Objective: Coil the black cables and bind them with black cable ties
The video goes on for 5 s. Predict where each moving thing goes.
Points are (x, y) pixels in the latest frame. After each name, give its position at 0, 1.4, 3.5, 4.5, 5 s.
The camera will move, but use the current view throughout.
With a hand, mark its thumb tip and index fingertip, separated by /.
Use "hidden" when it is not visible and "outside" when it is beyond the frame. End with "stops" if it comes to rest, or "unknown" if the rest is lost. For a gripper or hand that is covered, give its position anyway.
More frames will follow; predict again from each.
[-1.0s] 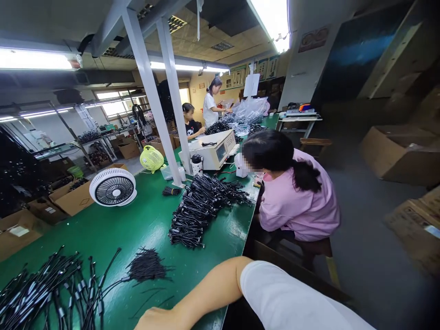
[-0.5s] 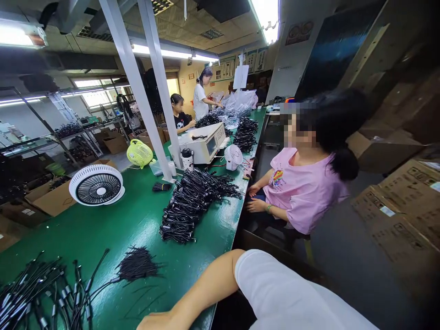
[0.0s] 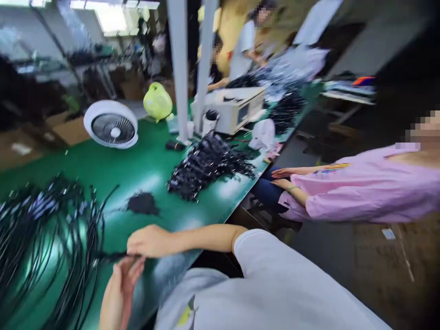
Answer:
black cable: (117, 257) (150, 253) (187, 171) hidden hidden
black cable: hidden hidden hidden outside (82, 323)
left hand: (124, 254)/(137, 248) (147, 258)/(139, 238) (88, 313)/(84, 310) unknown
right hand: (128, 253)/(133, 256) (154, 258)/(152, 249) (184, 178)/(181, 172) (20, 215)/(9, 220) (81, 321)/(95, 299)

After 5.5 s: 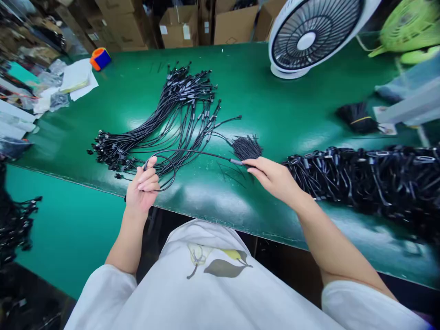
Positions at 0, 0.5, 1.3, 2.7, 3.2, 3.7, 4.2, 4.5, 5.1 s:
black cable: (168, 163) (178, 156) (167, 170) (197, 172) (206, 180) (214, 195) (215, 195) (217, 194) (221, 196)
left hand: (144, 162)/(153, 158) (166, 167)/(172, 161) (152, 176)/(158, 163) (194, 178)/(200, 189) (206, 184)/(205, 193) (221, 203)/(224, 212) (208, 185)/(221, 199) (216, 186)/(227, 201) (224, 188)/(227, 203)
right hand: (249, 171)/(241, 166) (249, 169)/(242, 163) (231, 176)/(227, 173) (205, 169)/(201, 161) (210, 173)/(209, 165) (219, 177)/(203, 192) (229, 165)/(216, 187) (236, 163)/(223, 188) (225, 162)/(225, 163)

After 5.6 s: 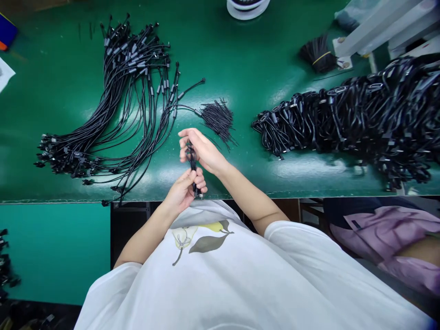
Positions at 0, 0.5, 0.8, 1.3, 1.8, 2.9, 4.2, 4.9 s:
black cable: (193, 169) (170, 157) (186, 167) (196, 188) (205, 190) (199, 165) (193, 165) (188, 162)
left hand: (196, 168)/(196, 172) (176, 155)/(177, 161) (190, 167)/(189, 176) (199, 189)/(197, 197) (203, 195)/(200, 199) (198, 172)/(198, 175) (191, 168)/(196, 171) (192, 173)/(198, 186)
right hand: (192, 130)/(182, 136) (184, 180)/(178, 180) (196, 165)/(180, 164) (199, 195)/(203, 188) (209, 193)/(210, 195) (196, 179)/(192, 176) (195, 156)/(196, 164) (192, 160)/(195, 166)

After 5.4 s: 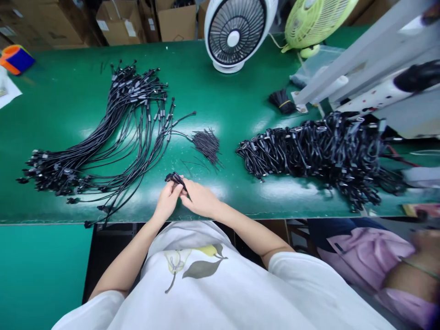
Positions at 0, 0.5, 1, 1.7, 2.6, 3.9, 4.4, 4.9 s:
black cable: (178, 182) (302, 141) (377, 132) hidden hidden hidden hidden hidden
black cable: hidden hidden hidden (47, 161) (74, 198) (149, 185) (156, 184) (156, 194)
left hand: (183, 184)/(183, 177) (144, 191)/(137, 183) (135, 195)/(136, 191) (35, 241)/(49, 242) (5, 236)/(27, 213) (150, 193)/(156, 194) (145, 183)/(154, 192) (157, 197)/(164, 208)
right hand: (181, 193)/(180, 182) (289, 149)/(295, 138) (365, 135)/(363, 127) (69, 85)/(80, 93) (142, 155)/(146, 156) (149, 186)/(154, 193) (159, 163)/(164, 176) (153, 169)/(156, 177)

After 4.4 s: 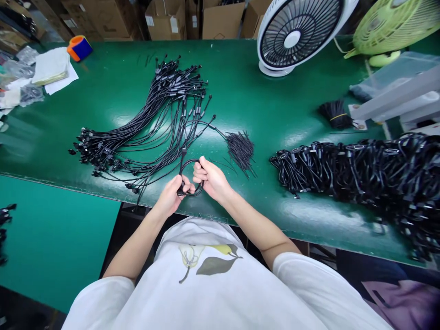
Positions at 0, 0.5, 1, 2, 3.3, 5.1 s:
black cable: (190, 177) (192, 186) (199, 189) (210, 188) (224, 180) (190, 176)
left hand: (181, 174)/(186, 185) (193, 189)/(194, 202) (202, 193)/(206, 201) (214, 188)/(215, 198) (224, 186)/(224, 184) (193, 194)/(202, 201)
right hand: (198, 158)/(198, 171) (199, 162)/(195, 170) (196, 158)/(191, 164) (212, 149)/(206, 168) (249, 180)/(245, 175) (184, 191)/(182, 195)

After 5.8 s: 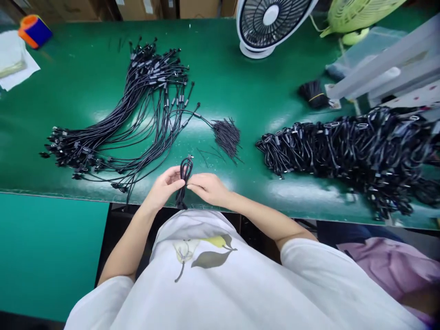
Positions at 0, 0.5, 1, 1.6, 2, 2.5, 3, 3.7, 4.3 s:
black cable: (184, 182) (196, 170) (195, 162) (432, 121) (389, 132) hidden hidden hidden hidden
black cable: hidden hidden hidden hidden hidden (138, 157) (139, 111) (179, 162) (158, 167)
left hand: (186, 182)/(186, 171) (191, 179)/(188, 165) (196, 169)/(200, 160) (153, 176)/(146, 168) (147, 180)/(147, 177) (121, 182)/(124, 179) (63, 167)/(72, 172) (170, 184)/(179, 183) (148, 164)/(155, 160)
right hand: (188, 187)/(190, 192) (200, 172)/(201, 179) (200, 174)/(199, 162) (399, 136)/(406, 134) (366, 135)/(372, 126) (148, 128)/(147, 130) (205, 56)/(211, 59) (191, 145)/(195, 140) (197, 193)/(200, 194)

